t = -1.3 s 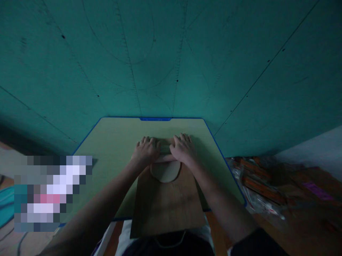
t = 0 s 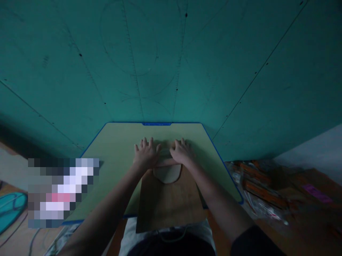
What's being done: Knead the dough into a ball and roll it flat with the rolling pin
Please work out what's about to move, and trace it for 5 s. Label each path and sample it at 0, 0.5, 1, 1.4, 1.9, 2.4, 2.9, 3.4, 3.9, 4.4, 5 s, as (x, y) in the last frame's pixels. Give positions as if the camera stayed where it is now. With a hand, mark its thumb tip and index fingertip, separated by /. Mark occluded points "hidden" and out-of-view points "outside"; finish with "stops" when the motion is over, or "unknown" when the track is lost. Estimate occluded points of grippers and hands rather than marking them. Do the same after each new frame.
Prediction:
wooden rolling pin: (165, 162) (166, 179) (166, 182) (164, 164) (165, 181) (164, 174) (163, 160) (170, 180) (156, 173) (175, 179) (156, 179)
left hand: (159, 150)/(156, 141) (158, 171)/(152, 157) (164, 187)/(156, 169) (157, 157)/(160, 149) (166, 180)/(153, 162) (165, 178)/(155, 160) (155, 149)/(153, 146) (165, 204)/(172, 181) (152, 206)/(162, 187) (208, 217)/(207, 214) (159, 216)/(170, 198)
right hand: (171, 147)/(175, 142) (176, 167)/(180, 153) (177, 176)/(178, 165) (173, 146)/(175, 138) (173, 172)/(176, 156) (172, 166)/(173, 152) (167, 140)/(168, 137) (180, 168)/(180, 154) (141, 151)/(141, 143) (171, 152)/(168, 142) (137, 152)/(134, 148)

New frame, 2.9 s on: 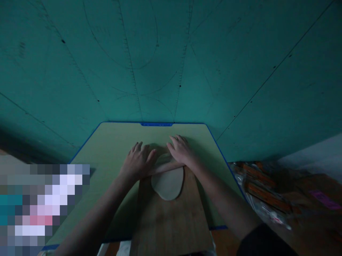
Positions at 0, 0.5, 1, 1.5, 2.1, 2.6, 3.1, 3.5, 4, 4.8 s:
wooden rolling pin: (162, 167) (171, 193) (155, 184) (176, 192) (155, 191) (175, 188) (149, 195) (146, 183) (148, 171) (155, 193)
left hand: (154, 155)/(152, 150) (165, 223)/(172, 195) (148, 225)/(161, 202) (217, 249)/(214, 241) (157, 239)/(169, 217) (223, 242)/(214, 215) (145, 240)/(157, 215) (117, 225)/(137, 206) (142, 168)/(144, 159) (161, 217)/(151, 189)
right hand: (168, 144)/(169, 139) (182, 177)/(182, 160) (138, 157)/(139, 147) (172, 158)/(169, 146) (133, 158)/(131, 153) (167, 157)/(165, 145) (130, 166)/(127, 158) (152, 157)/(144, 154) (151, 155)/(152, 150) (156, 177)/(154, 163)

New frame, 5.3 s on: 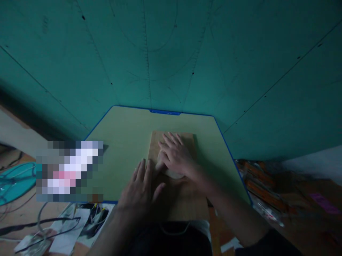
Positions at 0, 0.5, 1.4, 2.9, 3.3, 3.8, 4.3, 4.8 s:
wooden rolling pin: (159, 168) (171, 176) (178, 175) (165, 177) (174, 180) (180, 182) (179, 179) (190, 161)
left hand: (161, 183)/(153, 161) (183, 215)/(171, 181) (190, 220)/(181, 187) (168, 226)/(185, 217) (194, 238)/(205, 221) (220, 251)/(226, 255) (182, 163)/(181, 148) (194, 136)/(188, 134)
right hand: (160, 152)/(158, 143) (175, 163)/(171, 153) (180, 154)/(176, 141) (146, 158)/(148, 142) (160, 157)/(161, 144) (160, 169)/(162, 150) (179, 185)/(186, 166) (212, 148)/(212, 149)

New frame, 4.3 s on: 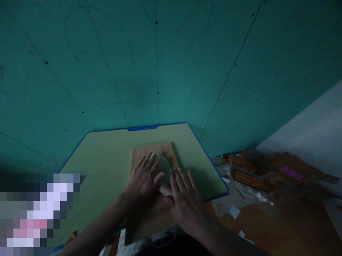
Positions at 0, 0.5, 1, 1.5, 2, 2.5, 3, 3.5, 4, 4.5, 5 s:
wooden rolling pin: (164, 188) (173, 168) (167, 181) (163, 162) (166, 173) (163, 160) (165, 167) (163, 159) (162, 162) (156, 170) (145, 164)
left hand: (164, 171)/(162, 158) (171, 144)/(167, 144) (157, 184)/(154, 169) (151, 146)/(152, 146) (155, 171)/(153, 167) (156, 146)/(155, 147) (156, 161)/(153, 156) (158, 146)/(155, 143) (157, 151)/(154, 149) (154, 188)/(148, 169) (135, 180)/(138, 163)
right hand: (164, 193)/(168, 174) (188, 152)/(190, 152) (187, 171)/(183, 166) (180, 142)/(179, 144) (181, 165)/(179, 163) (175, 144)/(175, 144) (174, 163)/(175, 160) (171, 146)/(174, 147) (171, 154)/(173, 148) (159, 153)/(158, 146) (135, 144)/(137, 146)

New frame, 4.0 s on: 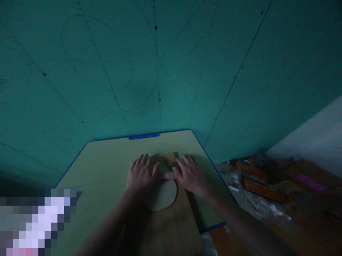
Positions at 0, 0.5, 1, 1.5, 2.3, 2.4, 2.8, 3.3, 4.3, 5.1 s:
wooden rolling pin: (163, 176) (156, 187) (144, 178) (158, 180) (154, 170) (154, 174) (152, 180) (145, 171) (147, 181) (153, 178)
left hand: (157, 164)/(154, 161) (153, 210)/(147, 188) (132, 200)/(137, 179) (165, 204)/(160, 183) (151, 168)/(142, 161) (154, 182)/(143, 170) (148, 199)/(144, 183) (133, 171)/(135, 165) (150, 197)/(146, 178) (150, 198)/(156, 178)
right hand: (173, 167)/(176, 160) (160, 167)/(159, 158) (134, 156)/(136, 157) (170, 174)/(167, 162) (162, 164)/(162, 154) (164, 171)/(163, 159) (161, 169)/(159, 162) (147, 156)/(146, 151) (136, 158)/(139, 159) (158, 165)/(158, 159)

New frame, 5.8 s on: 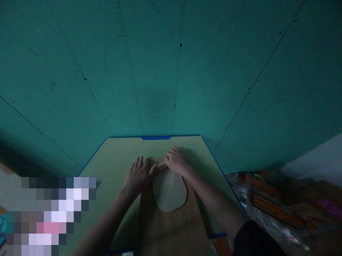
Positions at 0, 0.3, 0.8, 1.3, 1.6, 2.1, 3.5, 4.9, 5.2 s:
wooden rolling pin: (159, 168) (164, 182) (162, 177) (164, 189) (166, 202) (162, 184) (166, 202) (164, 188) (165, 194)
left hand: (154, 166)/(151, 160) (160, 193)/(156, 178) (156, 160)/(152, 157) (157, 181)/(155, 170) (160, 208)/(157, 188) (158, 178)/(159, 168) (183, 239)/(170, 195) (162, 185)/(155, 169) (162, 203)/(157, 181)
right hand: (166, 155)/(166, 156) (176, 177)/(174, 169) (165, 155)/(166, 155) (167, 174)/(167, 163) (170, 194)/(170, 178) (164, 168)/(164, 162) (170, 219)/(165, 191) (167, 182)/(169, 168) (173, 195)/(171, 177)

